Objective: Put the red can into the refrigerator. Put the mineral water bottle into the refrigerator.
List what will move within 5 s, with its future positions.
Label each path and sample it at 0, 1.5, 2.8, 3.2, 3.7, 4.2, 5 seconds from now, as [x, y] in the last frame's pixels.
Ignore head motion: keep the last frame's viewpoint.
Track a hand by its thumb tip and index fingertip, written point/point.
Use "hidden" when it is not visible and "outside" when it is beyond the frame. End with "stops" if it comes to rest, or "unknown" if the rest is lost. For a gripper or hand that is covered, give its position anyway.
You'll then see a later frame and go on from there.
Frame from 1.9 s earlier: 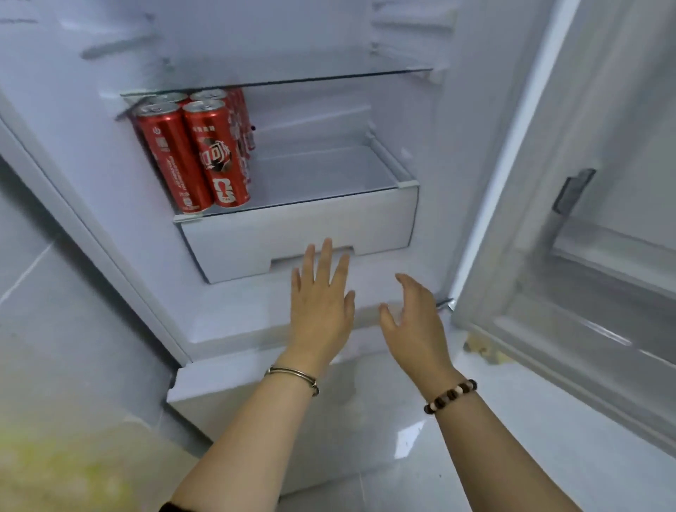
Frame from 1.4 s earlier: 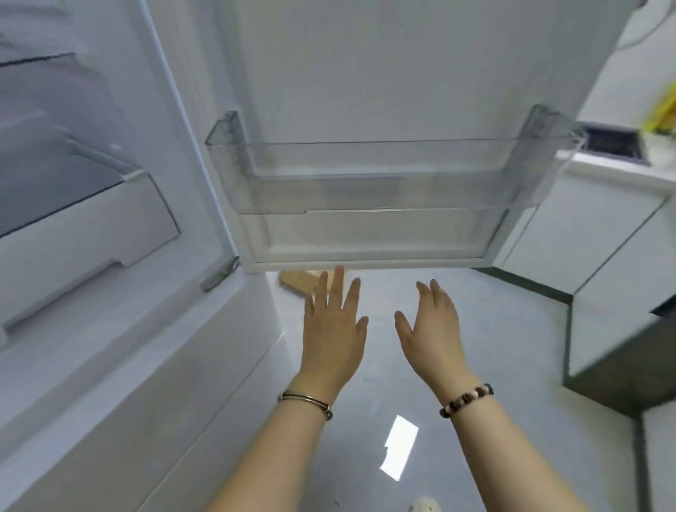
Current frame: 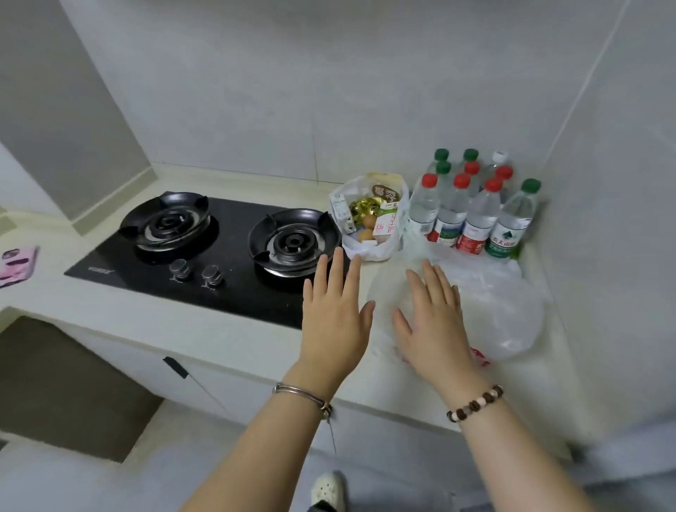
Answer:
red-capped water bottle: [424, 208] [427, 206] [353, 166] [206, 233] outside hidden hidden
red-capped water bottle: [452, 213] [448, 207] [380, 147] [223, 206] outside hidden hidden
left hand: [368, 302]/[352, 258] [429, 195]/[439, 175] [354, 159]/[347, 142] [196, 220]/[184, 206] outside unknown
right hand: [394, 301]/[409, 264] [460, 196]/[452, 182] [378, 128]/[387, 121] [212, 191]/[219, 182] outside unknown

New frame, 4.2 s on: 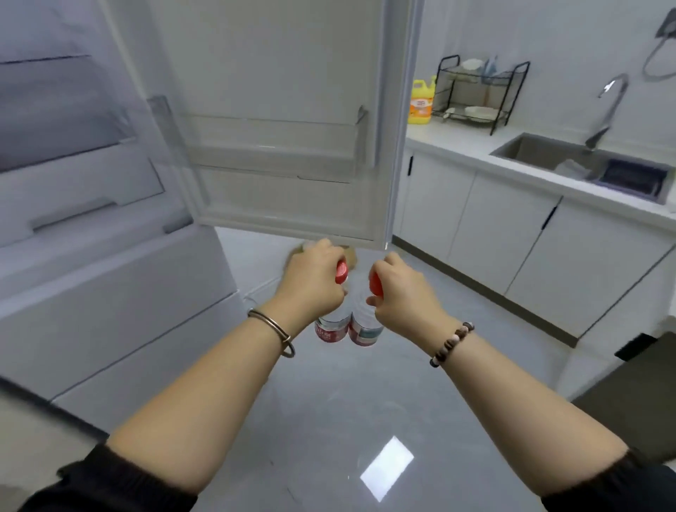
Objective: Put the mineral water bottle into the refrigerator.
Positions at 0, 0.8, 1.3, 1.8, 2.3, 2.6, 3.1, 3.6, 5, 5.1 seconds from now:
red-capped water bottle: [334, 315] [114, 180] outside outside outside outside outside outside outside outside
red-capped water bottle: [367, 317] [148, 210] [10, 108] [11, 112] [28, 120] [39, 120] [19, 119] [5, 121] stops
left hand: [348, 282]/[344, 265] [108, 178]/[89, 161] outside outside [11, 163]/[7, 144] [15, 158]/[6, 137] [1, 148]/outside outside [45, 177]/[34, 157] [63, 188]/[54, 167]
right hand: [372, 295]/[377, 285] [160, 197]/[154, 185] [39, 116]/[28, 102] [35, 129]/[23, 115] [42, 142]/[38, 122] [45, 141]/[52, 117] [26, 137]/[41, 126] [6, 135]/[25, 121] [58, 165]/[65, 148] [83, 180]/[93, 163]

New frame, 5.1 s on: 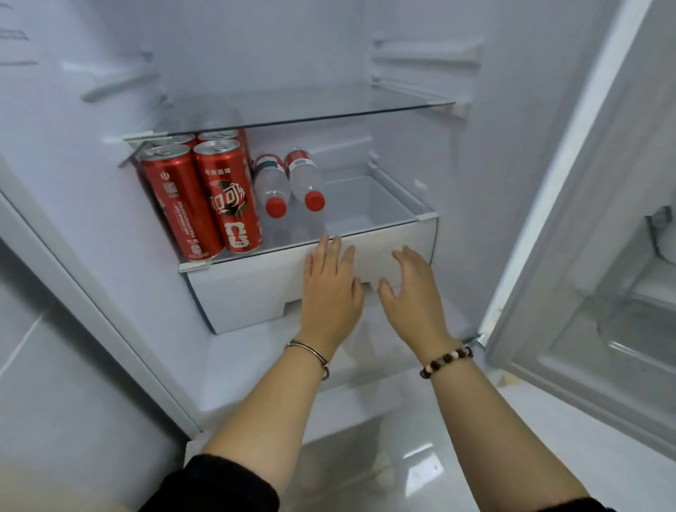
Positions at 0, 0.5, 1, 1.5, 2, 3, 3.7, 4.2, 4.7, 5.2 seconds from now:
left hand: [353, 280]/[349, 249] [457, 385]/[462, 349] outside unknown
right hand: [381, 277]/[394, 250] [495, 410]/[511, 380] outside unknown

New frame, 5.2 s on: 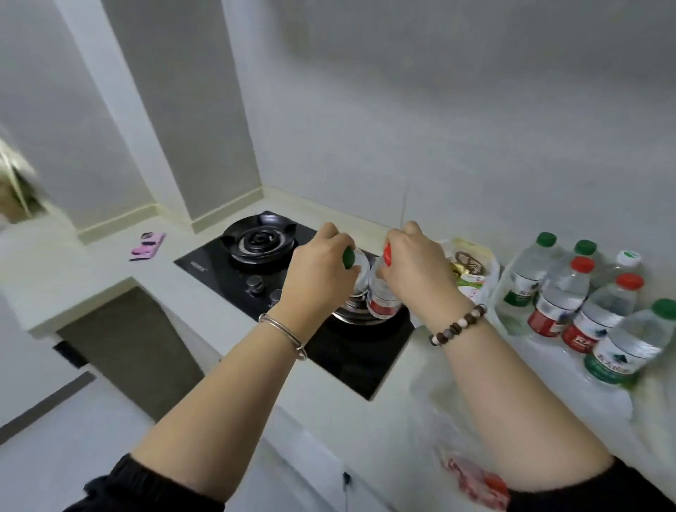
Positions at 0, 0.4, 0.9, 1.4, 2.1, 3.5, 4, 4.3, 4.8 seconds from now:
green-capped water bottle: [357, 277] [34, 466] outside hidden hidden hidden hidden hidden hidden
red-capped water bottle: [384, 289] [144, 401] outside hidden hidden hidden hidden hidden hidden
left hand: [346, 264]/[346, 255] [46, 416]/[31, 410] outside unknown
right hand: [382, 260]/[389, 250] [99, 384]/[101, 374] outside unknown

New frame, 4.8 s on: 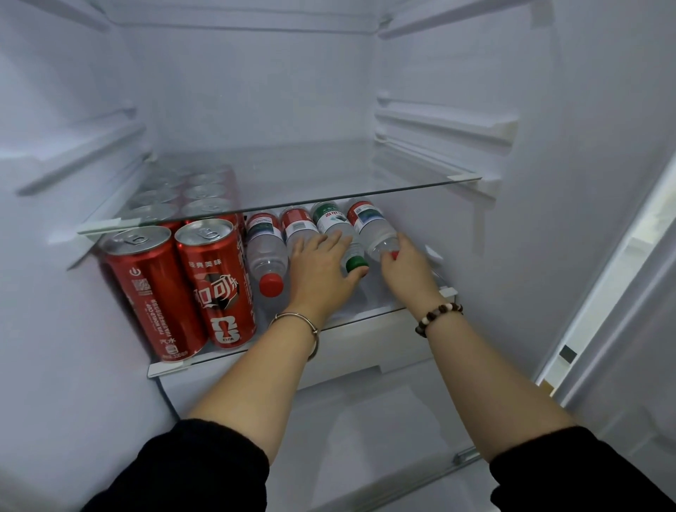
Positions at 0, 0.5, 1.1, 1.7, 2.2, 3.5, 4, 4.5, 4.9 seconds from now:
left hand: [364, 263]/[348, 229] [359, 262]/[349, 234] [379, 303]/[383, 284] outside/[554, 510] outside unknown
right hand: [388, 250]/[393, 231] [384, 246]/[389, 232] [416, 302]/[434, 268] outside unknown

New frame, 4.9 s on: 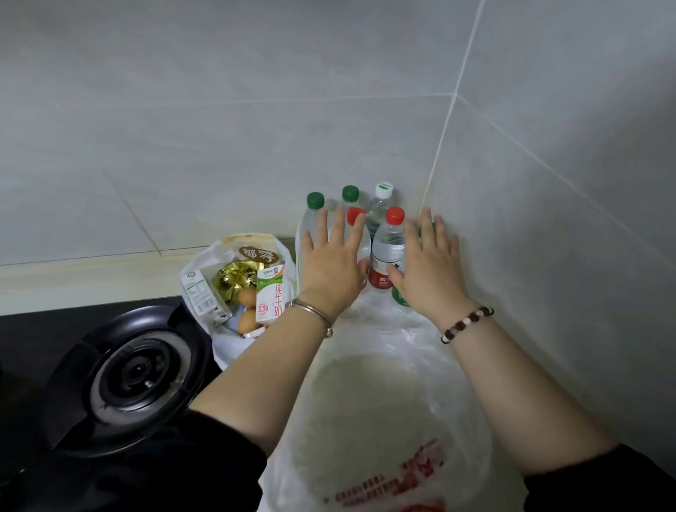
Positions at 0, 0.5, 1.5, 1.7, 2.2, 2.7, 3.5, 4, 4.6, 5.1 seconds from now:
red-capped water bottle: [358, 241] [360, 267] [307, 277] [216, 307] hidden hidden hidden hidden hidden hidden
green-capped water bottle: [402, 291] [407, 278] [348, 299] [249, 348] hidden hidden hidden hidden hidden hidden
left hand: [368, 253]/[358, 209] [360, 240]/[362, 217] [286, 273]/[288, 257] [176, 325]/[169, 296] unknown
right hand: [389, 260]/[410, 214] [421, 254]/[413, 227] [328, 253]/[350, 254] [219, 294]/[249, 293] unknown

